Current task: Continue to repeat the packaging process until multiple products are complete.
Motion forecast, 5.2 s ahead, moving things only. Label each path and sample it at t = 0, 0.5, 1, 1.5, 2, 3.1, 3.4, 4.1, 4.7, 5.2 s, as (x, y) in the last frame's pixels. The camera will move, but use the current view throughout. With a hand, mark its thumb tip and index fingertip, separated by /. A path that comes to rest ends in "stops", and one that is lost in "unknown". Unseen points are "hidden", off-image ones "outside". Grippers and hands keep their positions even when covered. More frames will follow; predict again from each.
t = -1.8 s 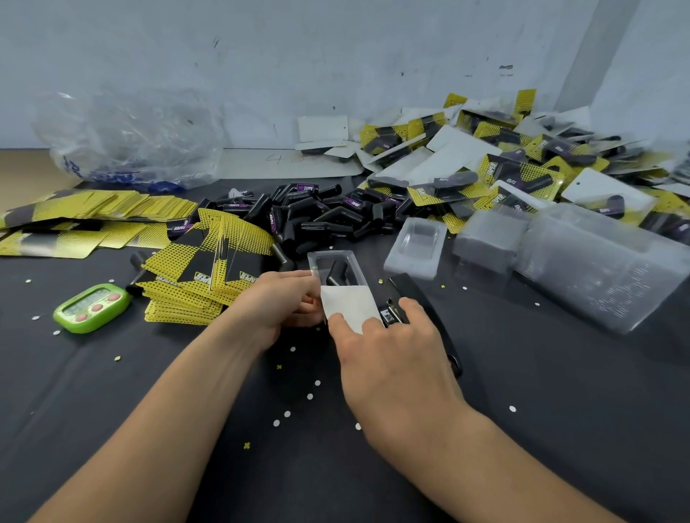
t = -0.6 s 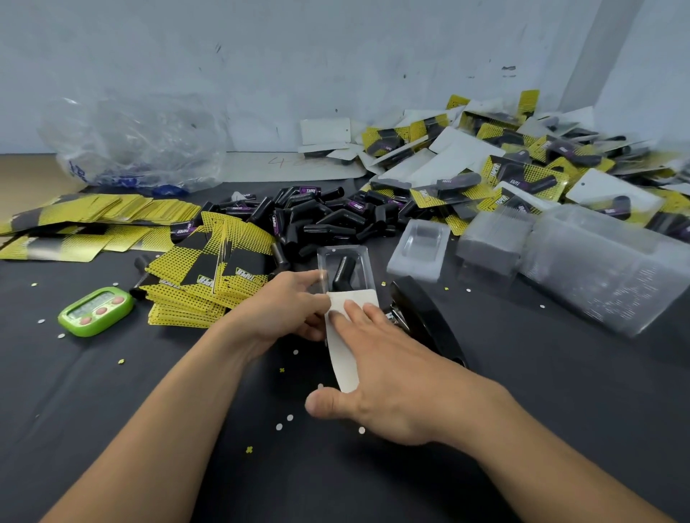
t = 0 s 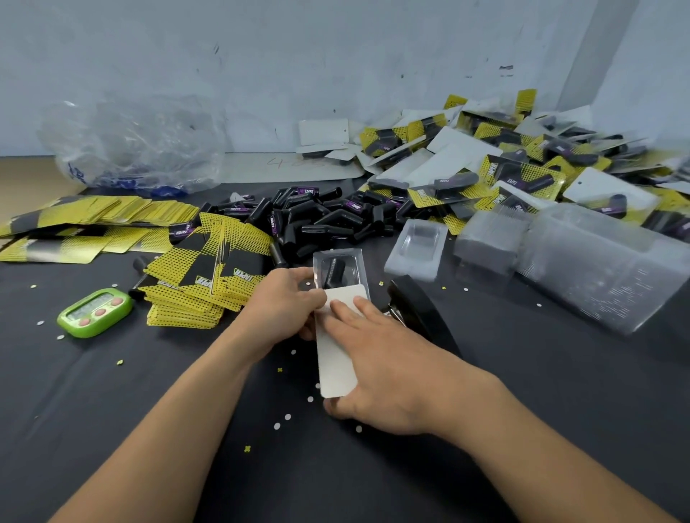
yellow and black backing card with white back: (337, 347) (331, 342) (357, 339) (356, 343) (360, 326) (346, 312) (344, 301) (327, 287) (325, 272) (351, 286)
clear plastic blister shell: (341, 275) (336, 271) (348, 244) (338, 249) (350, 242) (325, 236) (321, 223) (334, 250) (345, 272) (353, 286)
black angled part with purple label: (336, 273) (336, 269) (342, 245) (335, 253) (343, 241) hidden hidden hidden (347, 276) (349, 276)
left hand: (315, 296)/(327, 280) (310, 279)/(311, 280) (326, 298)/(328, 275) (318, 278)/(324, 290) (332, 270)/(330, 293) (335, 255)/(325, 236) (330, 255)/(331, 230) (302, 243)/(312, 247) (330, 248)/(348, 274) (337, 259)/(355, 265)
right hand: (319, 397)/(313, 302) (321, 381)/(327, 296) (360, 286)/(365, 285) (356, 289)/(361, 294) (360, 268)/(368, 294) (352, 328)/(345, 318) (349, 311)/(349, 329) (345, 329)/(339, 332) (365, 350)/(356, 340) (373, 313)/(378, 283)

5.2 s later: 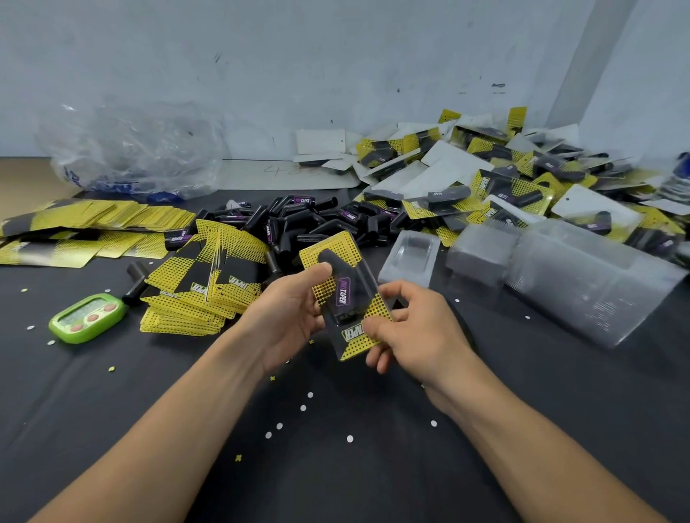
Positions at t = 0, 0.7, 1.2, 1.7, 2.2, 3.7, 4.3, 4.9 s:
yellow and black backing card with white back: (345, 295) (328, 283) (322, 281) (326, 269) (333, 260) (335, 266) (310, 262) (342, 258)
clear plastic blister shell: (347, 295) (330, 283) (324, 281) (327, 269) (334, 265) (336, 271) (312, 264) (344, 259)
black angled part with purple label: (343, 286) (325, 276) (322, 274) (320, 265) (327, 260) (330, 262) (307, 256) (338, 251)
black stapler: (457, 332) (419, 330) (401, 342) (376, 340) (380, 349) (383, 353) (378, 352) (396, 363)
left hand: (331, 269)/(349, 275) (312, 267)/(317, 266) (309, 264)/(314, 262) (305, 256)/(314, 253) (313, 251)/(323, 251) (314, 252)/(319, 247) (291, 248)/(297, 248) (313, 243)/(338, 249)
right hand: (366, 323)/(371, 293) (417, 315)/(437, 312) (377, 298)/(413, 319) (341, 346)/(385, 338) (355, 319)/(367, 335) (356, 335)/(362, 327) (349, 320)/(378, 363) (372, 280)/(382, 303)

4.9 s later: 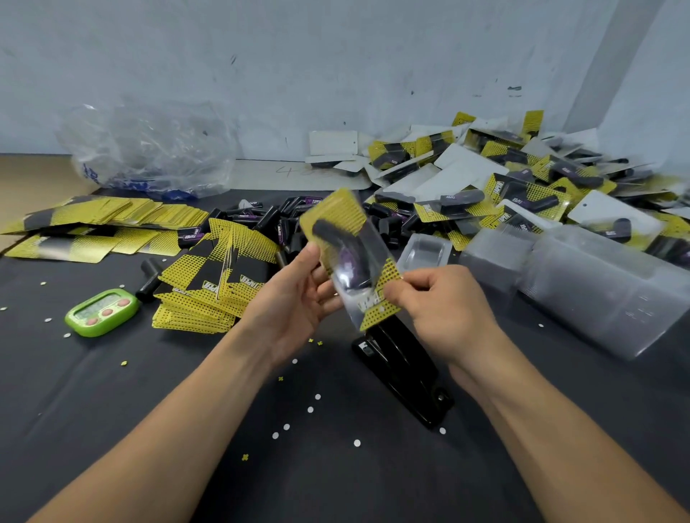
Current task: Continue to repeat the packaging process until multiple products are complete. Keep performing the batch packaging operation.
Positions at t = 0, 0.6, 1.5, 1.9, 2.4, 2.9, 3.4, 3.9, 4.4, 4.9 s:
yellow and black backing card with white back: (353, 260) (356, 241) (571, 201) stops
clear plastic blister shell: (354, 261) (355, 243) (576, 202) stops
black angled part with purple label: (348, 252) (351, 235) (576, 200) stops
black angled part with purple label: hidden hidden hidden (340, 232) (376, 248) (395, 282) (399, 265) (388, 295) (419, 232) (356, 267)
clear plastic blister shell: hidden hidden hidden hidden hidden hidden hidden hidden (406, 241) (319, 260)
small stack of clear blister shells: (425, 256) (425, 256) (425, 256) (425, 256) (425, 256) (410, 249) (397, 274) (406, 267) (401, 266) (428, 269)
left hand: (324, 244)/(349, 251) (356, 286)/(362, 274) (318, 281)/(333, 262) (272, 280)/(268, 250) (293, 286)/(285, 257) (299, 279)/(294, 256) (320, 282)/(320, 266) (323, 277)/(324, 266) (331, 273)/(335, 261) (307, 241)/(347, 257)
right hand: (382, 283)/(392, 306) (384, 294)/(382, 286) (401, 267)/(390, 253) (350, 247)/(333, 220) (378, 264)/(375, 239) (399, 298)/(394, 283) (381, 282)/(387, 280) (384, 310)/(382, 299) (409, 243)/(404, 229) (312, 299)/(332, 292)

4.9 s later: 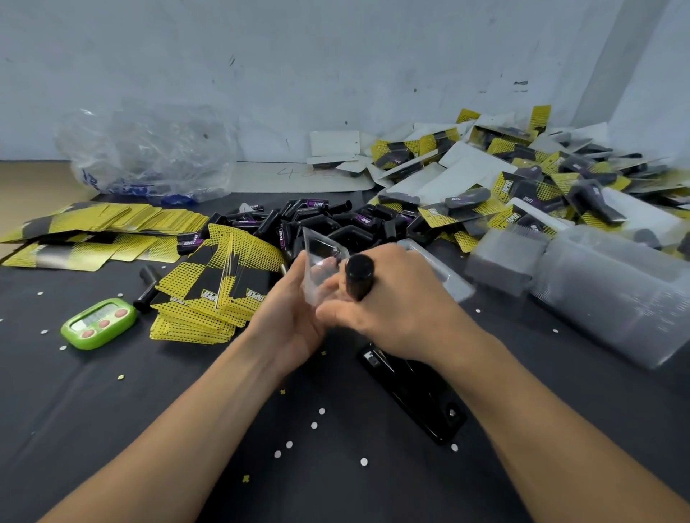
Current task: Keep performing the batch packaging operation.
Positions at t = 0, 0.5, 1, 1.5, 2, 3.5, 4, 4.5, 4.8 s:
black stapler: (415, 388) (432, 344) (442, 327) stops
black angled part with purple label: (360, 275) (406, 274) (355, 302) (353, 294) (365, 283) (305, 262) hidden hidden hidden
clear plastic blister shell: (321, 267) (333, 287) (322, 318) (328, 319) (335, 327) (293, 295) (302, 305) (312, 315) (328, 251)
yellow and black backing card with white back: hidden hidden hidden hidden hidden hidden (230, 255) (260, 197) (336, 308)
left hand: (308, 247)/(351, 262) (312, 255)/(340, 263) (339, 283)/(360, 285) (343, 284)/(362, 294) (347, 285)/(370, 300) (324, 269)/(342, 263) unknown
right hand: (314, 310)/(335, 302) (397, 308)/(421, 291) (363, 306)/(355, 293) (381, 290)/(359, 267) (377, 273)/(327, 273) (287, 255)/(287, 242) (225, 301)/(226, 295) (304, 207)/(297, 203) (348, 345)/(333, 324)

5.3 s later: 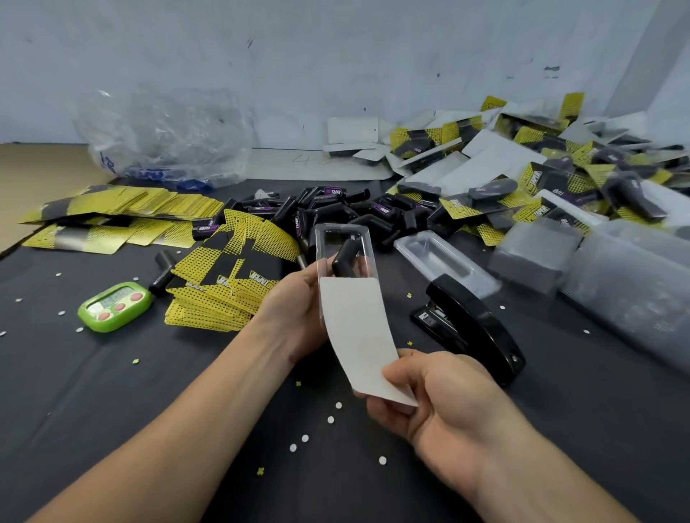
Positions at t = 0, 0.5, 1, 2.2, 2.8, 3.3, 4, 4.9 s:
black angled part with purple label: (347, 257) hidden hidden (385, 251) hidden hidden hidden hidden
clear plastic blister shell: (346, 261) (374, 249) (388, 248) (387, 248) (367, 244) (367, 251) (378, 237) hidden
yellow and black backing card with white back: (362, 338) (386, 311) (397, 301) (381, 315) (374, 320) (376, 325) (393, 309) (384, 286)
left hand: (340, 264)/(362, 269) (362, 270)/(389, 282) (362, 275)/(367, 253) (361, 314)/(360, 280) (336, 302)/(344, 315) (331, 276)/(321, 311) (360, 300)/(373, 293) (378, 284)/(361, 306)
right hand: (378, 382)/(360, 363) (394, 350)/(382, 331) (405, 328)/(393, 310) (380, 347)/(374, 339) (380, 327)/(381, 353) (378, 329)/(376, 352) (401, 307)/(410, 344) (401, 337)/(384, 331)

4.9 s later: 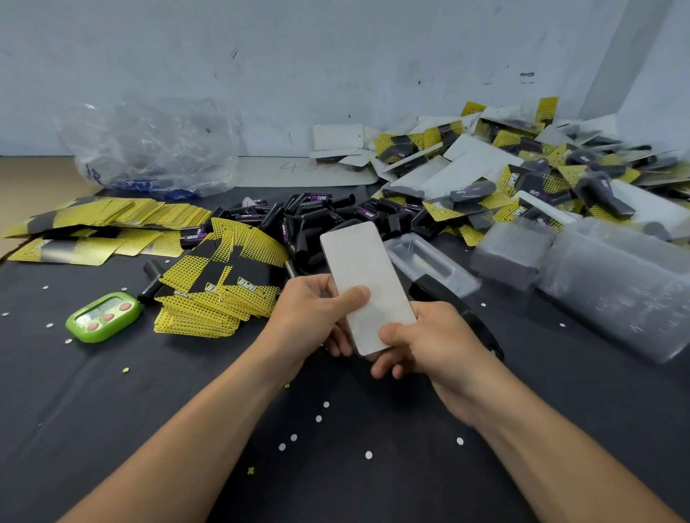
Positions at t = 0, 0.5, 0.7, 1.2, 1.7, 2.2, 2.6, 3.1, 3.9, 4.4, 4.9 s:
black stapler: (454, 307) (454, 307) (454, 307) (454, 307) (454, 307) (454, 307) (410, 328) (391, 347) (392, 352) (393, 354) (389, 373)
black angled part with purple label: hidden hidden hidden (356, 289) (361, 276) (346, 275) (334, 268) (330, 248) (347, 251) (343, 250) (326, 254)
clear plastic blister shell: hidden hidden hidden (352, 301) (362, 286) (346, 282) (335, 274) (336, 255) (353, 257) (350, 257) (331, 258)
yellow and black backing card with white back: (368, 288) (366, 277) (375, 278) (349, 302) (362, 286) (343, 281) (334, 273) (337, 253) (353, 255) (350, 255) (331, 256)
left hand: (362, 286)/(346, 308) (335, 274)/(334, 278) (351, 285)/(327, 248) (345, 287)/(346, 281) (354, 278)/(367, 285) (343, 282)/(346, 273) (333, 271)/(319, 265) (327, 254)/(338, 240) (342, 262)/(352, 253) (341, 261)/(350, 250) (326, 254)/(327, 248)
right hand: (385, 336)/(369, 331) (374, 328)/(367, 318) (390, 323)/(386, 331) (356, 356)/(358, 352) (375, 328)/(366, 334) (473, 261)/(468, 290) (383, 330)/(409, 318) (372, 360)/(368, 326) (366, 331)/(369, 313) (363, 330)/(369, 316) (350, 345)/(361, 328)

